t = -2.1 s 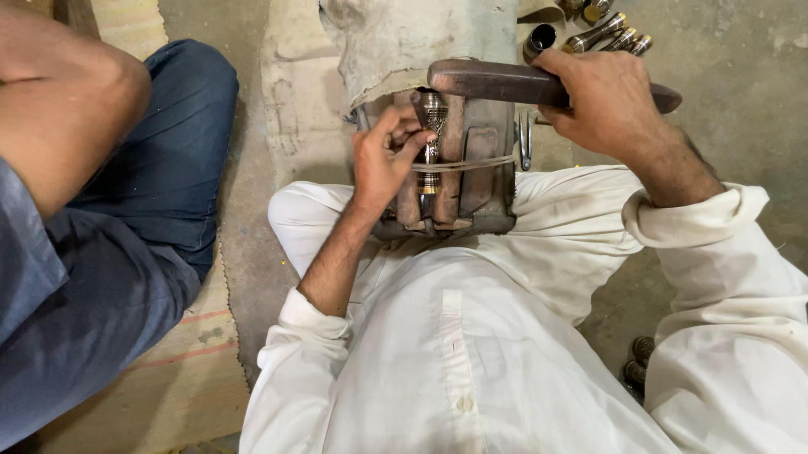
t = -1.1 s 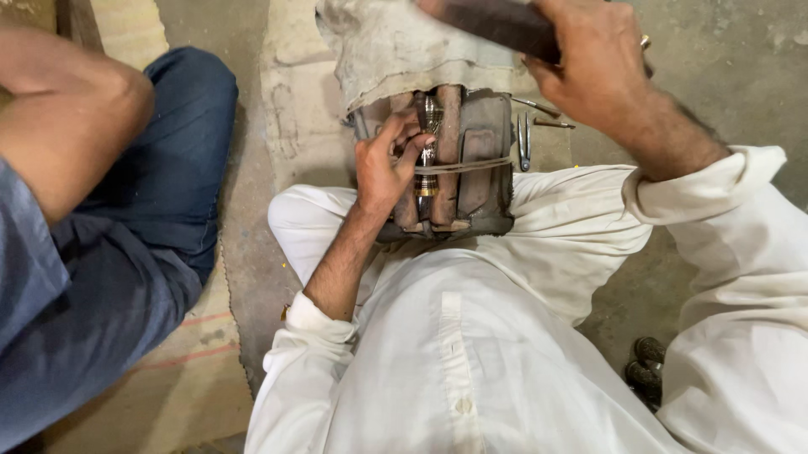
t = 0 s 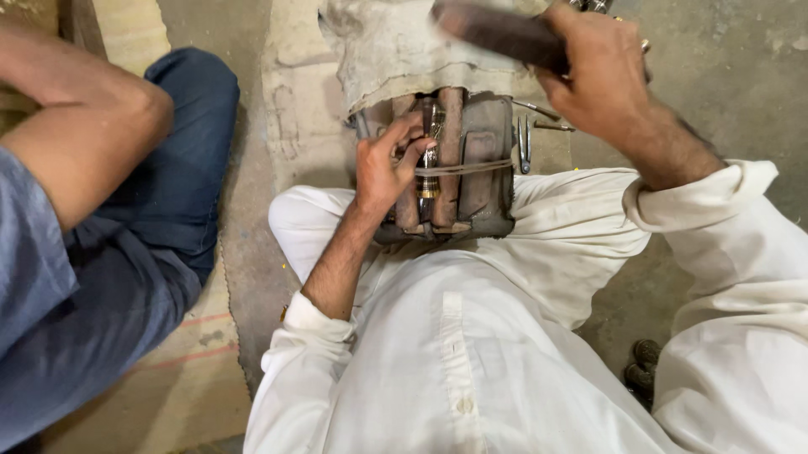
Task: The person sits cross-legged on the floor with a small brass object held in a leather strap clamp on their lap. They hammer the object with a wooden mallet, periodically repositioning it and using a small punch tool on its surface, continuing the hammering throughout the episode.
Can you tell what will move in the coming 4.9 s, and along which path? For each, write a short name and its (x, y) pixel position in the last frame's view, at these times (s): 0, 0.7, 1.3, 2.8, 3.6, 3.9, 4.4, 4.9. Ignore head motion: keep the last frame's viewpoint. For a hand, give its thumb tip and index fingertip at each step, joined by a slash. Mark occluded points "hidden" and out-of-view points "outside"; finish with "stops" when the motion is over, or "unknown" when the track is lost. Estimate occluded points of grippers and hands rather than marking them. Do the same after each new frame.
dark wooden mallet stick: (537, 40) (539, 86) (554, 45) (424, 92) (502, 65) (530, 43) (533, 34) (532, 31)
small metal punch: (427, 117) (431, 113) (430, 112) (354, 122) (406, 118) stops
left hand: (425, 136)/(422, 110) (433, 136)/(422, 109) (429, 135)/(419, 112) (379, 139)/(361, 122) (422, 132)/(402, 116) (423, 128)/(406, 111) stops
right hand: (545, 71)/(544, 42) (539, 101)/(541, 75) (554, 83)/(552, 62) (398, 117)/(428, 96) (488, 85)/(490, 49) (516, 45)/(499, 30) (523, 48)/(508, 20) (528, 48)/(509, 13)

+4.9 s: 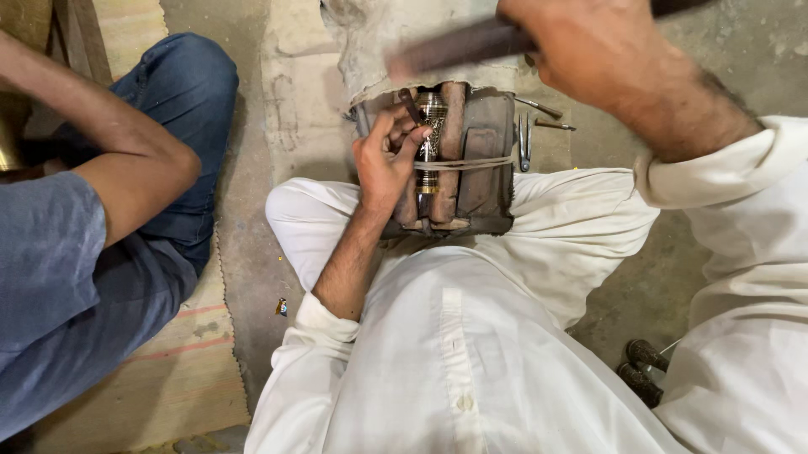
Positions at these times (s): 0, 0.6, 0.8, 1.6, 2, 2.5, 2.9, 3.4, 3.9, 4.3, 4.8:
dark wooden mallet stick: (537, 28) (523, 12) (537, 25) (531, 11) (541, 22) (539, 17) (558, 37) (435, 97) (485, 87) (518, 145) (541, 70)
small metal punch: (412, 108) (414, 104) (413, 104) (419, 105) (418, 105) (421, 106) (421, 108) (361, 121) (391, 104) (430, 99) (426, 97)
left hand: (427, 126)/(410, 101) (426, 127)/(410, 104) (427, 125)/(412, 103) (429, 126)/(413, 102) (429, 126)/(416, 103) (430, 127)/(418, 100) (426, 128)/(417, 106) (386, 139)/(371, 121) (406, 133)/(398, 104) (430, 124)/(426, 93) (424, 121)/(416, 91)
right hand: (531, 44)/(514, 8) (526, 42)/(523, 17) (525, 39)/(525, 15) (530, 41)/(527, 19) (529, 35)/(534, 16) (535, 41)/(535, 13) (547, 54)/(532, 33) (415, 121)/(436, 96) (458, 123)/(465, 104) (500, 169)/(496, 151) (532, 94)/(539, 71)

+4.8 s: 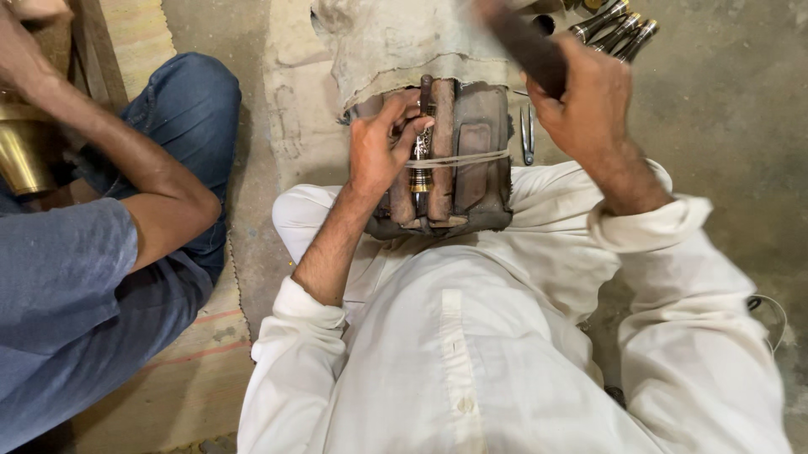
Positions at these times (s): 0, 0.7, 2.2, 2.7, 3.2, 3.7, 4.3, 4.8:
dark wooden mallet stick: (540, 61) (551, 43) (567, 33) (572, 67) (598, 29) (563, 57) (563, 62) (571, 65)
small metal punch: (425, 97) (427, 95) (444, 99) stops
left hand: (426, 120)/(416, 91) (427, 119)/(419, 90) (442, 122)/(438, 94) (442, 121)/(438, 89) (440, 117)/(435, 86) stops
right hand: (533, 86)/(538, 62) (550, 56)/(549, 31) (559, 65)/(569, 39) (574, 79)/(570, 54) (577, 61)/(582, 32) (567, 70)/(568, 43) (562, 71)/(566, 44) (569, 74)/(571, 51)

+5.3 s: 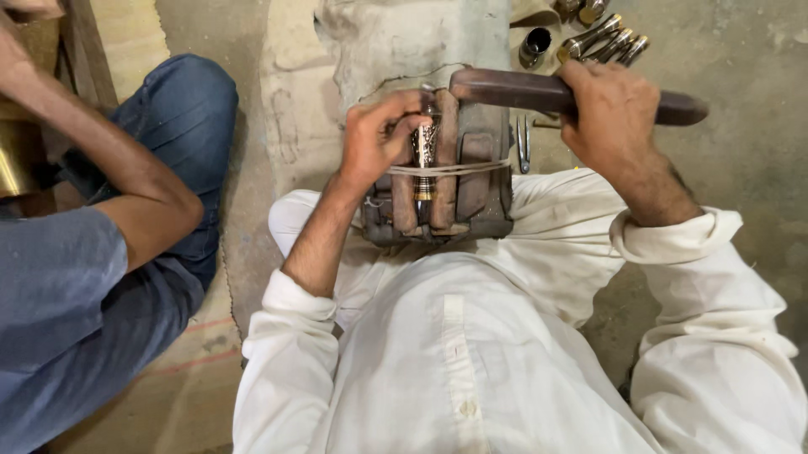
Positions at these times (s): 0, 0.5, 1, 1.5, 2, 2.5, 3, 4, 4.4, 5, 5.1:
dark wooden mallet stick: (571, 96) (526, 138) (551, 112) (568, 93) (563, 107) (480, 103) (451, 96) (555, 66) (561, 69) (568, 70) (563, 64)
small metal punch: (427, 101) (453, 114) (452, 112) (456, 112) (455, 109) (361, 101) (381, 104) (436, 93) stops
left hand: (424, 116)/(424, 92) (440, 137)/(447, 103) (440, 138)/(447, 102) (441, 138)/(450, 100) (441, 136)/(447, 94) (383, 127)/(372, 109) (397, 130)/(387, 106) (436, 119)/(429, 93) stops
right hand: (567, 111)/(568, 88) (515, 161)/(529, 140) (552, 122)/(558, 99) (552, 116)/(564, 98) (564, 121)/(574, 93) (448, 124)/(464, 107) (423, 123)/(433, 106) (560, 82)/(563, 61) (562, 79)/(567, 54) stops

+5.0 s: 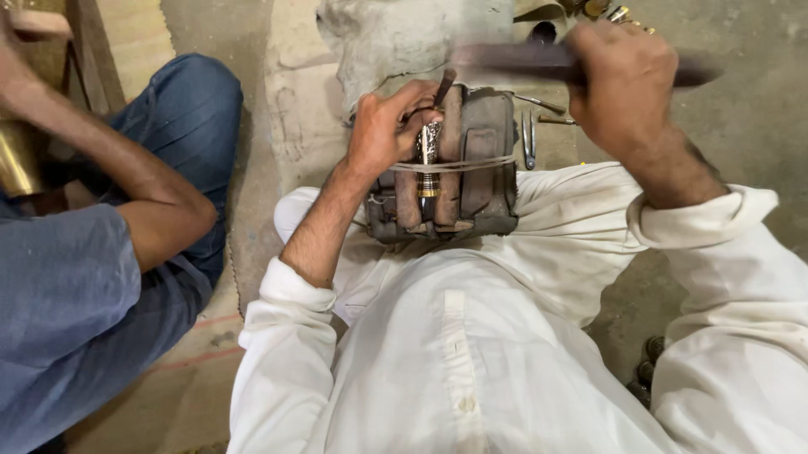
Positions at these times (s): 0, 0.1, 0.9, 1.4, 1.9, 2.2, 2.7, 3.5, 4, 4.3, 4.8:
dark wooden mallet stick: (574, 64) (569, 58) (541, 27) (548, 27) (555, 28) (570, 30) (565, 34) (546, 27) (542, 86) (523, 122) (545, 49)
small metal punch: (442, 91) (441, 90) (426, 98) (425, 95) (427, 95) (428, 98) (428, 102) (428, 105) (397, 88) (431, 102) (423, 97)
left hand: (436, 113)/(436, 86) (436, 116)/(436, 88) (425, 113)/(423, 91) (420, 113)/(422, 86) (423, 112)/(423, 96) (420, 118)/(423, 91) (421, 118)/(424, 94) (417, 117)/(427, 92) (417, 106)/(407, 85) (433, 124)/(426, 97) (423, 119)/(419, 95)
right hand: (573, 71)/(577, 46) (571, 68)/(575, 45) (546, 49)/(547, 19) (548, 41)/(536, 17) (550, 33)/(549, 15) (560, 40)/(557, 20) (561, 49)/(549, 27) (565, 46)/(550, 27) (539, 107)/(542, 84) (510, 148)/(519, 122) (550, 56)/(538, 34)

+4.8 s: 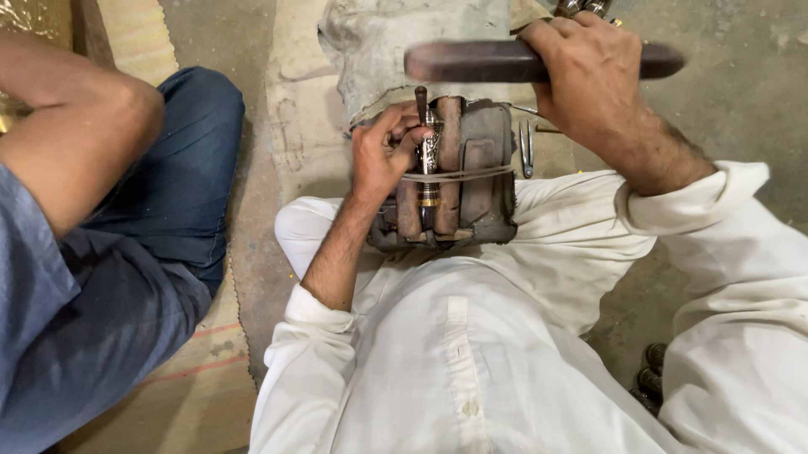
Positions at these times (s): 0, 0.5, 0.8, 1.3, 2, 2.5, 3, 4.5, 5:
dark wooden mallet stick: (540, 61) (544, 55) (538, 34) (566, 50) (569, 84) (563, 85) (558, 84) (560, 112) (568, 93)
small metal punch: (422, 107) (423, 107) (426, 108) (426, 109) (440, 117) (441, 116) (439, 118) (445, 128) (446, 128)
left hand: (422, 128)/(418, 105) (421, 130)/(418, 102) (424, 129)/(420, 102) (424, 132)/(419, 106) (435, 138)/(432, 112) (434, 137)/(431, 111) (430, 138)/(432, 111) (440, 148)/(441, 121) (435, 145)/(440, 119)
right hand: (546, 68)/(533, 47) (541, 67)/(533, 40) (544, 65)/(538, 39) (567, 57)/(551, 39) (568, 92)/(566, 69) (565, 97)/(556, 70) (564, 97)/(556, 73) (557, 117)/(558, 97) (562, 112)/(565, 90)

